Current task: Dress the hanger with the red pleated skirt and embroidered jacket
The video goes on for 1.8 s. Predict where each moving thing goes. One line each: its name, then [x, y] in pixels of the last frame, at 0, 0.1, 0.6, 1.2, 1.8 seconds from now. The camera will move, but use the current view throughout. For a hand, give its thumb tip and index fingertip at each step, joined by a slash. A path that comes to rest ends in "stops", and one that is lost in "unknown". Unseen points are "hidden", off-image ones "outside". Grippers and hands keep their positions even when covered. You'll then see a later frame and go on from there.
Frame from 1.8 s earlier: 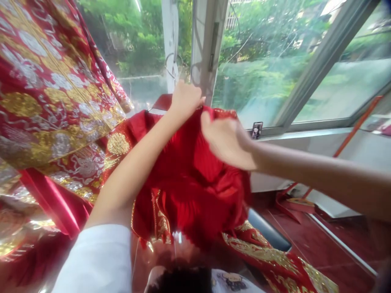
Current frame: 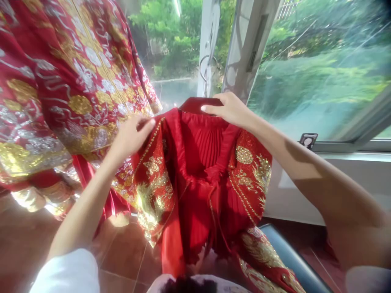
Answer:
red pleated skirt with gold embroidery: [199, 181] [201, 181] [196, 177] [206, 177] [207, 178]
left hand: [152, 123]/[149, 119] [154, 141]/[142, 127] [130, 132]/[130, 136] [189, 106]/[180, 118] [192, 107]/[181, 121]
right hand: [200, 110]/[207, 113] [200, 109]/[207, 113] [217, 107]/[218, 108] [266, 130]/[259, 121] [285, 112]/[284, 118]

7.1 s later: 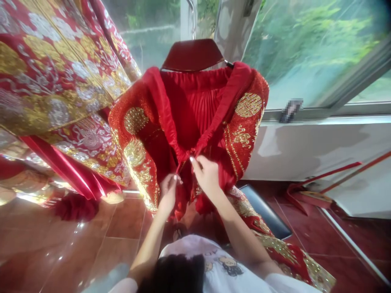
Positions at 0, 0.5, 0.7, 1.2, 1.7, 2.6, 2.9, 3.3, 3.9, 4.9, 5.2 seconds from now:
left hand: [174, 174]/[178, 179] [185, 182]/[190, 188] [190, 188]/[194, 192] [180, 172]/[182, 173] [184, 168]/[180, 164] [169, 187]/[167, 189] [182, 172]/[187, 176] [142, 137]/[140, 137] [181, 128]/[177, 118] [153, 87]/[135, 91] [147, 104]/[150, 107]
right hand: [194, 160]/[197, 170] [191, 177]/[190, 187] [182, 179]/[181, 181] [181, 180]/[181, 184] [185, 180]/[184, 183] [185, 178]/[184, 183] [185, 177]/[183, 181] [244, 143]/[234, 149] [212, 119]/[207, 109] [251, 76]/[250, 74] [225, 116]/[227, 108]

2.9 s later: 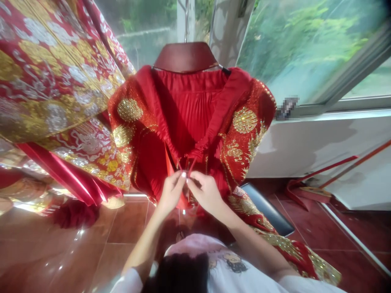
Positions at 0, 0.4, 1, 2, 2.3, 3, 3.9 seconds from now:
red pleated skirt with gold embroidery: [189, 145] [191, 151] [191, 153] [193, 149] [189, 153] [189, 142] [188, 142]
left hand: [184, 174]/[189, 177] [145, 139]/[142, 140] [182, 130]/[177, 119] [154, 89]/[136, 93] [148, 107]/[151, 109] [185, 102]/[186, 106] [176, 90]/[164, 96]
right hand: [188, 179]/[185, 182] [248, 142]/[238, 148] [213, 119]/[207, 109] [250, 76]/[249, 74] [225, 115]/[228, 108] [193, 100]/[181, 69] [205, 86]/[197, 65]

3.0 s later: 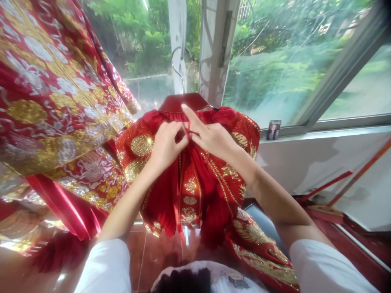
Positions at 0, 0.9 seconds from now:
left hand: [184, 135]/[185, 138] [176, 129]/[166, 132]
right hand: [191, 133]/[180, 111] [200, 123]/[192, 108]

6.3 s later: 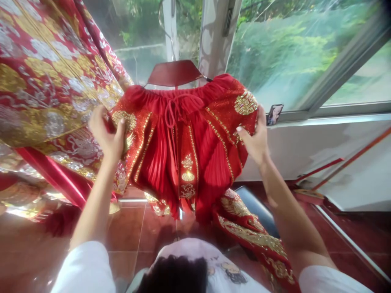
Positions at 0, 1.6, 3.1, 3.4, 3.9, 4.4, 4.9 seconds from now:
left hand: [122, 123]/[113, 120] [171, 142]/[172, 144] [158, 133]/[158, 138] [149, 133]/[152, 136] [145, 163]/[140, 167] [165, 131]/[162, 137] [152, 119]/[148, 138]
right hand: [239, 128]/[258, 108] [209, 172]/[211, 161] [184, 149]/[180, 156] [167, 142]/[172, 152] [181, 165]/[174, 156] [167, 153]/[168, 150] [167, 133]/[168, 143]

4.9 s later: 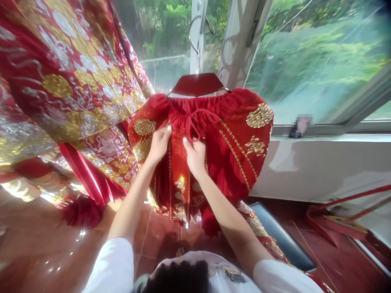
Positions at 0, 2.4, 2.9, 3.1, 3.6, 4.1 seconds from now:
left hand: [172, 124]/[167, 141] [154, 118]/[149, 120] [173, 94]/[171, 103] [171, 92]/[168, 97] [168, 89]/[162, 102] [172, 96]/[168, 105]
right hand: [185, 138]/[185, 148] [189, 121]/[202, 125] [180, 107]/[195, 109] [184, 113]/[201, 113] [180, 104]/[177, 109] [193, 104]/[188, 111]

